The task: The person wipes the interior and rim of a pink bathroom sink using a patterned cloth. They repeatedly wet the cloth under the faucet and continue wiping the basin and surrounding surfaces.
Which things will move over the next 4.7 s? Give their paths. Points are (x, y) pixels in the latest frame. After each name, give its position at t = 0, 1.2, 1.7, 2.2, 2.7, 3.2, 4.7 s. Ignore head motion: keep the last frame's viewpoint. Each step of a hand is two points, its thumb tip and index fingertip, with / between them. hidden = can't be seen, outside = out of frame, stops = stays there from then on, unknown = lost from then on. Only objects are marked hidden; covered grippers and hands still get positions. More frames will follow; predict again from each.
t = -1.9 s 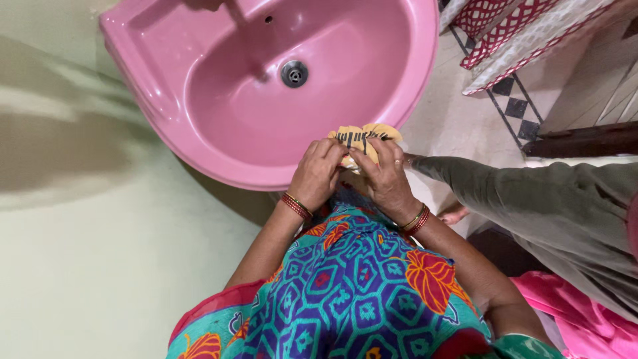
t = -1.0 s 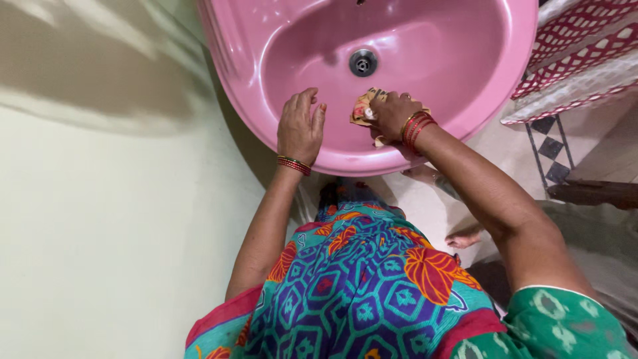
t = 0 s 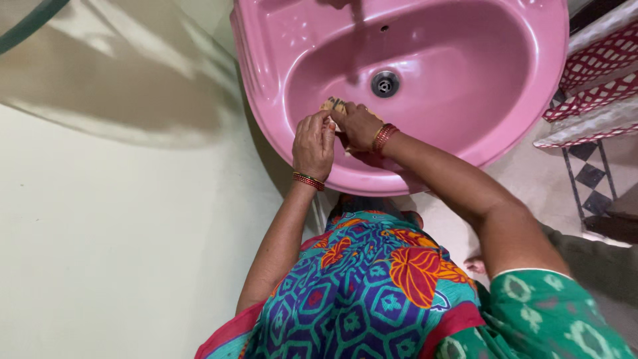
yellow patterned cloth: (336, 112) (328, 102) (378, 84) (437, 68) (395, 139) (355, 127) (454, 145)
left hand: (334, 123)/(328, 112) (334, 129)/(326, 116) (336, 130)/(328, 120) (338, 129)/(329, 120) (338, 130)/(329, 122) (341, 133)/(332, 116) (437, 153)/(453, 109)
right hand: (344, 145)/(331, 113) (332, 135)/(325, 119) (375, 116)/(361, 80) (420, 109)/(423, 59) (402, 155)/(401, 130) (357, 150)/(357, 129) (454, 180)/(445, 145)

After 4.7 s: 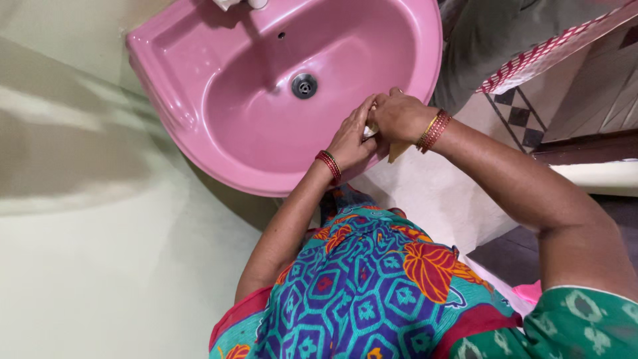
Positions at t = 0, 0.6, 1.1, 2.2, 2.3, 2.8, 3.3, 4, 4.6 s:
yellow patterned cloth: (385, 126) (399, 91) (338, 161) (202, 177) (214, 183) (269, 180) (208, 165) (218, 172) (205, 167)
left hand: (372, 139)/(371, 93) (377, 117)/(386, 85) (313, 187)/(321, 155) (222, 201)/(193, 181) (236, 204)/(207, 185) (289, 204)/(268, 193) (211, 179)/(193, 160) (226, 203)/(206, 187) (213, 197)/(196, 186)
right hand: (396, 159)/(377, 128) (384, 116)/(379, 96) (333, 191)/(324, 168) (228, 204)/(204, 197) (239, 210)/(214, 203) (289, 200)/(268, 197) (219, 171)/(198, 168) (240, 202)/(210, 190) (223, 193)/(198, 187)

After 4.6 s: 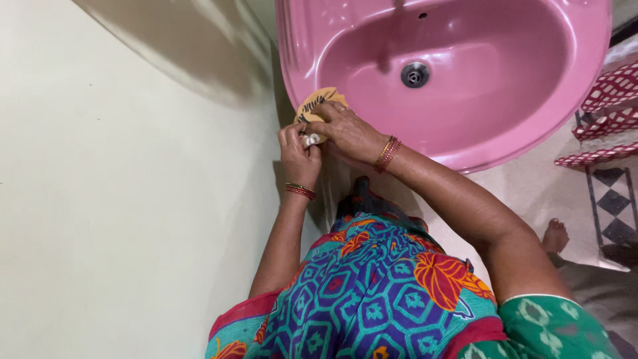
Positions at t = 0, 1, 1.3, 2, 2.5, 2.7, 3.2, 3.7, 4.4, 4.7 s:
yellow patterned cloth: (319, 112) (305, 65) (285, 29) (287, 87) outside outside outside (285, 29) (317, 9) outside
left hand: (309, 142)/(302, 126) (290, 88)/(292, 69) (269, 62)/(258, 35) (280, 115)/(275, 97) (270, 31)/(263, 3) (265, 21)/outside (271, 30)/(266, 12) (279, 70)/(266, 44) (299, 42)/(292, 4) (297, 38)/outside
right hand: (325, 142)/(307, 126) (319, 85)/(305, 67) (278, 54)/(260, 32) (293, 111)/(278, 92) (287, 30)/(265, 0) (278, 21)/outside (279, 18)/outside (287, 57)/(267, 41) (305, 36)/(297, 12) (301, 18)/outside

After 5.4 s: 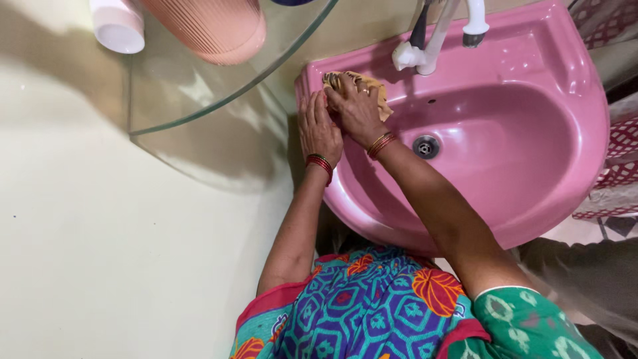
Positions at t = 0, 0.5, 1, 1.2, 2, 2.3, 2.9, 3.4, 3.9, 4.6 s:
yellow patterned cloth: (356, 93) (327, 66) (376, 75) (371, 88) (416, 72) (355, 89) (400, 74) (384, 80) (362, 79) (372, 59)
left hand: (332, 122)/(320, 88) (327, 121)/(316, 89) (338, 129)/(335, 95) (337, 128)/(335, 93) (335, 125)/(335, 103) (335, 123)/(329, 94) (336, 125)/(337, 101) (336, 124)/(337, 101) (329, 119)/(311, 83) (331, 119)/(314, 83)
right hand: (337, 106)/(330, 85) (330, 87)/(323, 62) (365, 82)/(370, 60) (367, 101)/(361, 89) (405, 93)/(402, 78) (337, 113)/(335, 87) (373, 95)/(385, 63) (360, 92)/(366, 63) (342, 95)/(346, 69) (345, 74)/(366, 40)

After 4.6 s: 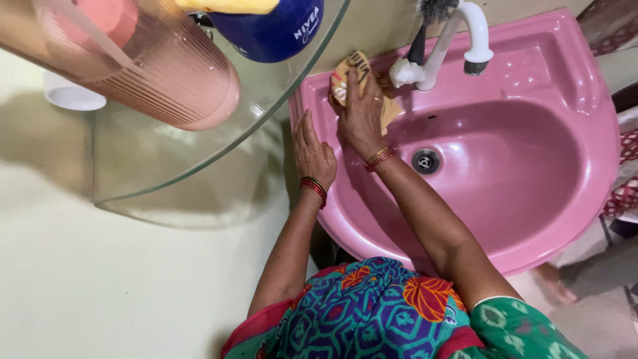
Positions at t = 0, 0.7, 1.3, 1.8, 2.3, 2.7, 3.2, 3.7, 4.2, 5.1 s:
yellow patterned cloth: (361, 87) (309, 97) (337, 116) (338, 117) (342, 116) (339, 131) (301, 117) (312, 145) (312, 141) (301, 144)
left hand: (324, 144)/(306, 111) (317, 138)/(279, 122) (330, 157)/(314, 145) outside (378, 244)/(368, 192) (338, 173)/(291, 162) (321, 183)/(280, 166) (321, 177)/(283, 160) (319, 172)/(288, 154) (327, 167)/(283, 159)
right hand: (336, 101)/(355, 69) (299, 113)/(292, 102) (334, 129)/(330, 116) (339, 133)/(337, 119) (337, 140)/(340, 120) (336, 150)/(336, 132) (293, 138)/(292, 135) (308, 171)/(306, 154) (315, 168)/(304, 151) (283, 174)/(284, 165)

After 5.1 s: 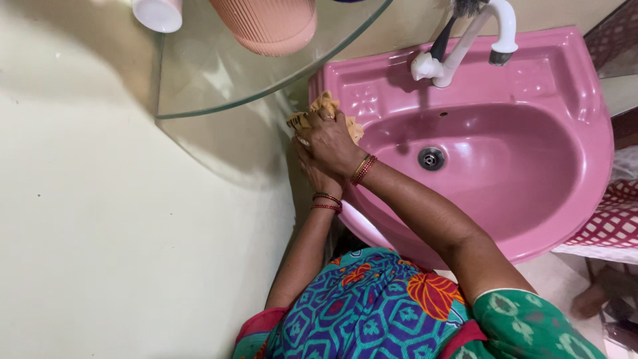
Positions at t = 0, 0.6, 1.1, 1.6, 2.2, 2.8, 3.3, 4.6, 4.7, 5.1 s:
yellow patterned cloth: (323, 120) (327, 105) (357, 126) (336, 74) (342, 128) (342, 138) (323, 160) (339, 179) (343, 190) (337, 107)
left hand: (344, 148)/(301, 134) (333, 155)/(301, 127) (321, 146)/(291, 129) (313, 143)/(289, 129) (319, 144)/(306, 127) (320, 149)/(317, 143) (313, 164)/(303, 151) (332, 198)/(326, 181) (336, 199)/(332, 183) (326, 132)/(318, 110)
right hand: (301, 146)/(303, 138) (325, 125)/(317, 116) (351, 151)/(350, 134) (318, 92)/(319, 85) (324, 162)/(321, 148) (335, 172)/(329, 167) (339, 178)/(323, 164) (353, 200)/(337, 183) (358, 203)/(343, 184) (337, 136)/(326, 111)

